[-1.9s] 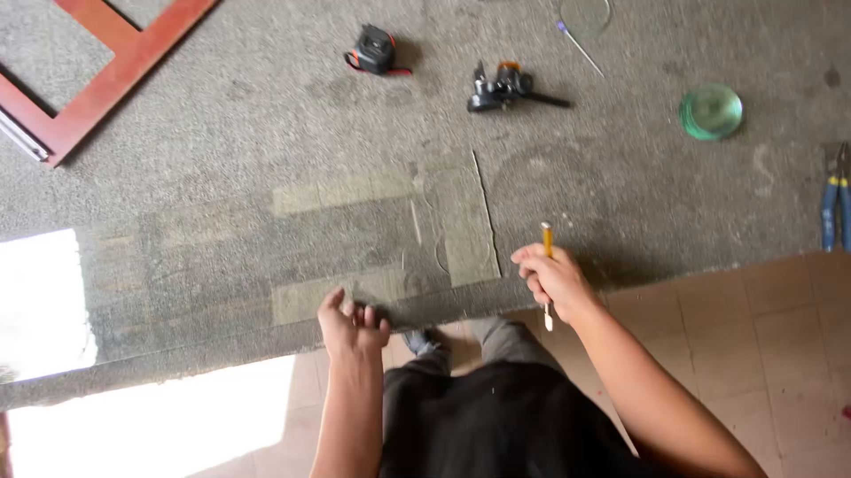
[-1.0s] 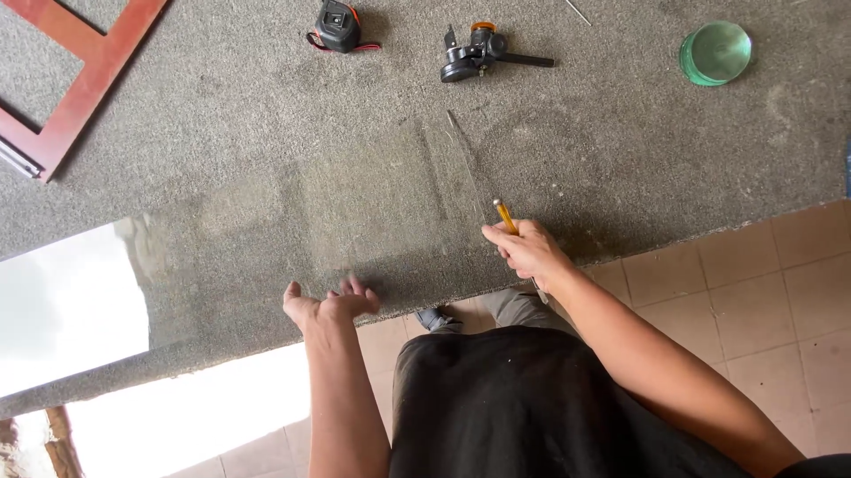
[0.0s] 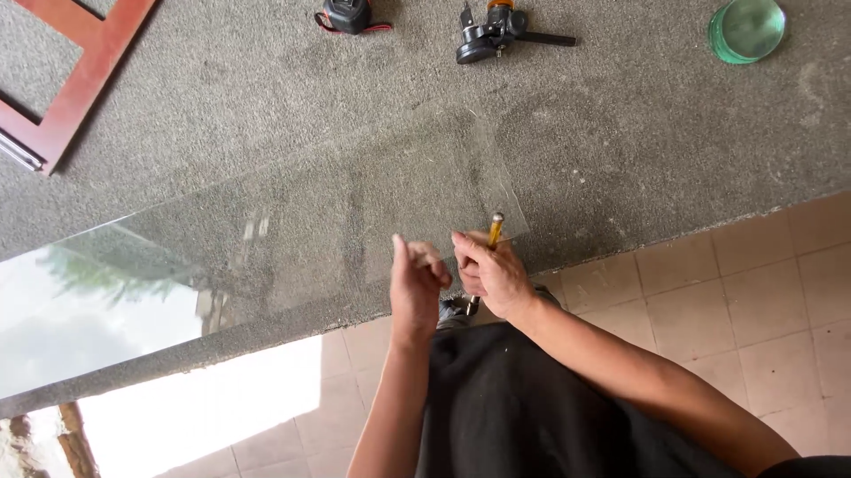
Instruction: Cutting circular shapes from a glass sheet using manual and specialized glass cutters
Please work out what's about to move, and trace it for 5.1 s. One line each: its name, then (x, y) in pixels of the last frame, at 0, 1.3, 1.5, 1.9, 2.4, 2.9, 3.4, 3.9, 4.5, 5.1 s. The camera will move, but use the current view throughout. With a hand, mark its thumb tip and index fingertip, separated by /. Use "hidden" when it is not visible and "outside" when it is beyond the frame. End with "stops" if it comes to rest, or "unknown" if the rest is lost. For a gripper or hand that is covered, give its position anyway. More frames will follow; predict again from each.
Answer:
long clear glass sheet: (273, 239) (304, 241) (303, 229) (295, 217) (287, 217) (288, 215) (254, 227) (485, 273) stops
yellow-handled glass cutter: (487, 256) (489, 220) (487, 208) (482, 179) (459, 143) (522, 151) (557, 165) (621, 196) (716, 125) (654, 176)
small clear glass piece (disc): hidden hidden hidden hidden hidden hidden (508, 194) (567, 183) (567, 202) (569, 195)
left hand: (392, 236)/(437, 253) (429, 266)/(448, 303) (431, 261)/(453, 298) (430, 259)/(453, 297) (429, 265)/(450, 300) (429, 253)/(451, 283) (426, 244)/(435, 274) (503, 295)/(513, 304) (546, 269)/(545, 266) (573, 249)/(582, 255)
right hand: (453, 231)/(462, 265) (485, 215)/(481, 223) (485, 207)/(478, 214) (475, 178)/(472, 179) (458, 140)/(450, 146) (511, 129)/(478, 155) (523, 170)/(509, 176) (583, 192)/(573, 190) (696, 115)/(677, 145) (629, 194)/(625, 190)

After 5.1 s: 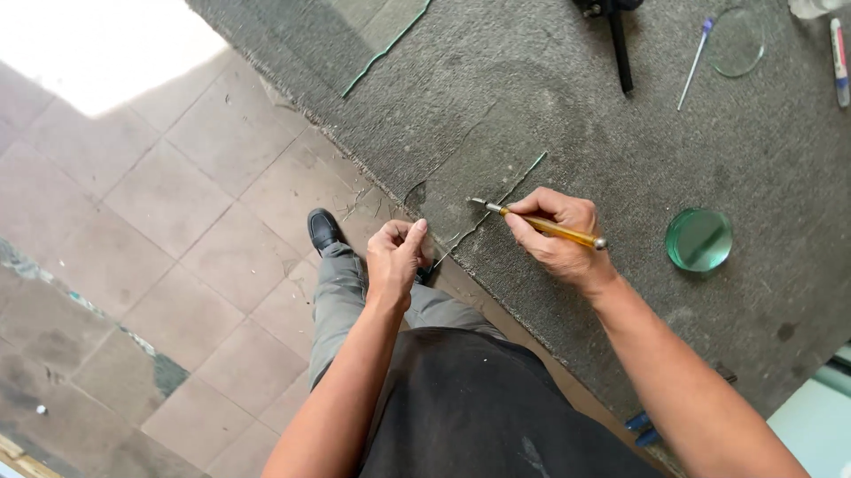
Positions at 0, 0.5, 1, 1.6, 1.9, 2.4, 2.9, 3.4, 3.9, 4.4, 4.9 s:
yellow-handled glass cutter: (539, 223) (521, 231) (520, 231) (499, 245) (521, 239) (585, 355) (591, 426) (541, 451) outside outside (496, 465)
small clear glass piece (disc): (476, 183) (473, 180) (475, 184) (468, 182) (468, 182) (533, 244) (530, 270) (527, 325) (538, 380) (555, 390) (588, 270)
left hand: (425, 220)/(425, 233) (427, 220)/(428, 232) (427, 221)/(427, 232) (398, 244)/(400, 251) (387, 254)/(389, 261) (524, 248)/(521, 221) (538, 276)/(522, 261) (516, 301)/(512, 296) (522, 356)/(515, 351) (533, 360)/(529, 357) (570, 250)/(564, 254)
right hand: (509, 215)/(512, 208) (494, 222)/(507, 225) (491, 218)/(508, 226) (505, 227)/(485, 190) (503, 231)/(496, 193) (581, 354)/(600, 328) (593, 417)/(578, 390) (562, 466)/(552, 448) outside outside (519, 473)/(499, 462)

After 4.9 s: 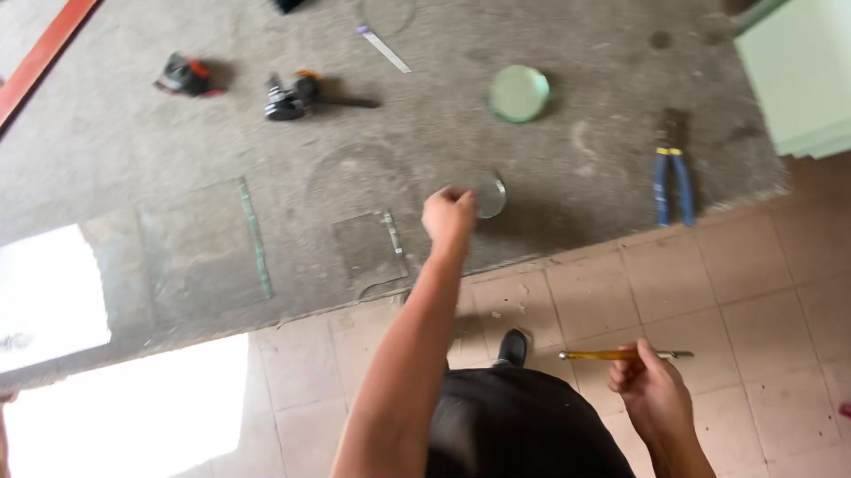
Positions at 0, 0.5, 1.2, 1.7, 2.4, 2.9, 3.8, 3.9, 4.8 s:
yellow-handled glass cutter: (622, 355) (524, 310) (481, 203) (416, 191) (408, 202) (406, 206) (458, 192) (484, 218) (496, 386)
small clear glass piece (disc): (370, 252) (375, 251) (376, 239) (373, 241) (374, 238) (373, 237) (386, 252) (392, 268) (403, 378)
left hand: (471, 195)/(475, 199) (337, 274)/(336, 268) (371, 241)/(337, 248) (370, 258)/(342, 266) (373, 249)/(344, 260) (372, 248)/(344, 258) (384, 255)/(379, 260) (384, 273)/(384, 276) (424, 368)/(421, 364)
right hand: (642, 340)/(620, 350) (530, 280)/(512, 296) (459, 219)/(454, 221) (398, 209)/(394, 203) (391, 212)/(387, 207) (389, 216)/(395, 211) (440, 212)/(440, 223) (470, 228)/(464, 235) (506, 398)/(499, 397)

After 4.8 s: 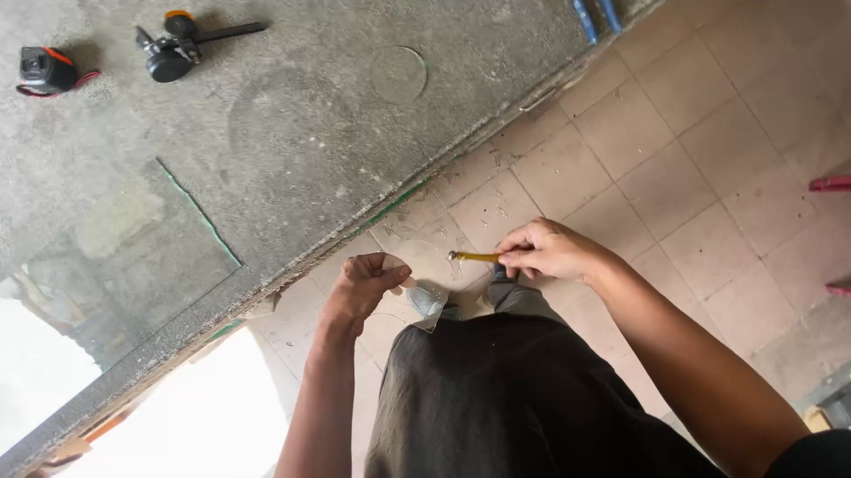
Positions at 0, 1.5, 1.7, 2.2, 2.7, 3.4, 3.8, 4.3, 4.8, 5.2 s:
long clear glass sheet: (113, 272) (113, 272) (113, 272) (113, 272) (113, 272) (113, 272) (113, 272) (113, 272) (72, 321) (131, 302)
yellow-handled glass cutter: (489, 258) (529, 209) (523, 212) (542, 232) (544, 191) outside outside hidden hidden hidden
small clear glass piece (disc): (399, 285) (444, 216) (445, 217) (416, 217) (397, 81) (405, 68) stops
left hand: (416, 270)/(413, 269) (445, 223)/(440, 228) (447, 220)/(440, 228) (411, 225)/(410, 227) (386, 92)/(386, 86) (389, 175)/(387, 173) (414, 246)/(405, 254) (239, 341)/(244, 337) (117, 350)/(140, 353) (104, 358)/(119, 354)
right hand: (502, 264)/(496, 267) (537, 212)/(543, 235) (537, 221)/(535, 231) (552, 242)/(551, 261) (556, 206)/(559, 220) (521, 19)/(521, 4) outside (346, 123)/(365, 146) (214, 393)/(217, 374) (205, 352)/(203, 352)

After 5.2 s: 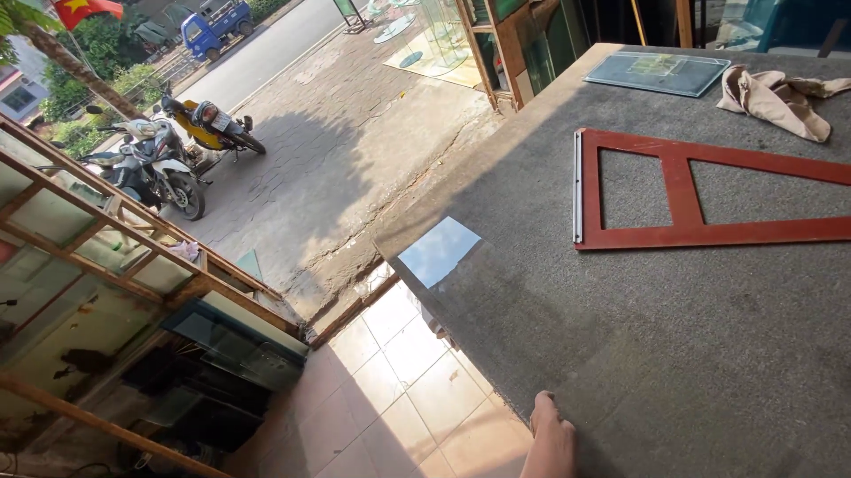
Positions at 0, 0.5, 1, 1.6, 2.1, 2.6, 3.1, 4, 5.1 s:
long clear glass sheet: (585, 365) (590, 367) (664, 449) stops
left hand: (537, 361)/(539, 368) (529, 376)/(535, 393) (583, 463)/(562, 473) outside outside outside outside outside outside
right hand: (558, 449)/(549, 434) outside outside outside outside outside outside outside outside

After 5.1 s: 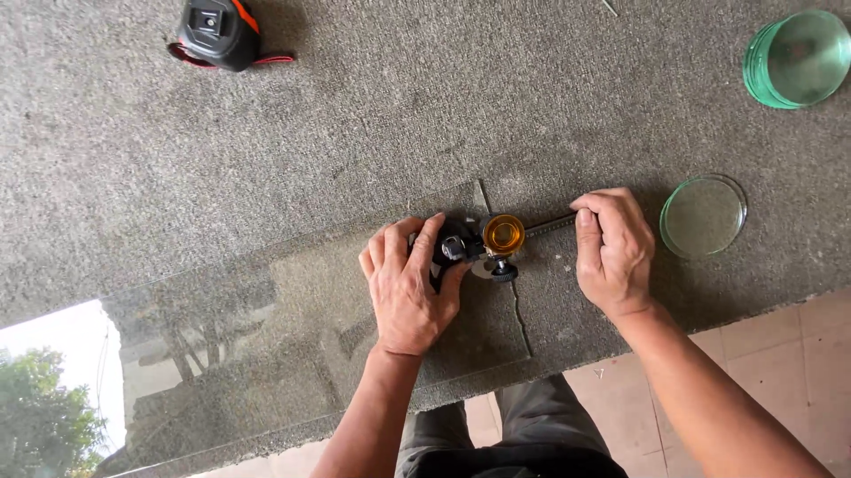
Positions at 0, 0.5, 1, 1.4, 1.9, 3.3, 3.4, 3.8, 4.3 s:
black suction-cup circle cutter: (488, 243) (486, 235) (462, 244) (466, 243) (474, 240) (499, 235) stops
purple-tipped oil swab: (610, 7) (610, 7) (610, 7) (610, 7) (610, 7) (529, 8) (476, 103) (512, 189) (451, 177)
left hand: (468, 265)/(441, 217) (470, 262)/(437, 214) (467, 265)/(439, 215) (470, 267)/(442, 217) (466, 273)/(433, 218) (269, 245)/(195, 237) (267, 247)/(191, 238) (267, 240)/(195, 233) (268, 241)/(191, 234)
right hand: (589, 208)/(574, 207) (576, 223)/(584, 210) (438, 272)/(452, 243) (431, 247)/(466, 239) (434, 229)/(452, 200) (588, 27)/(587, 34) (541, 114)/(527, 104) (559, 171)/(552, 176) (504, 142)/(495, 160)

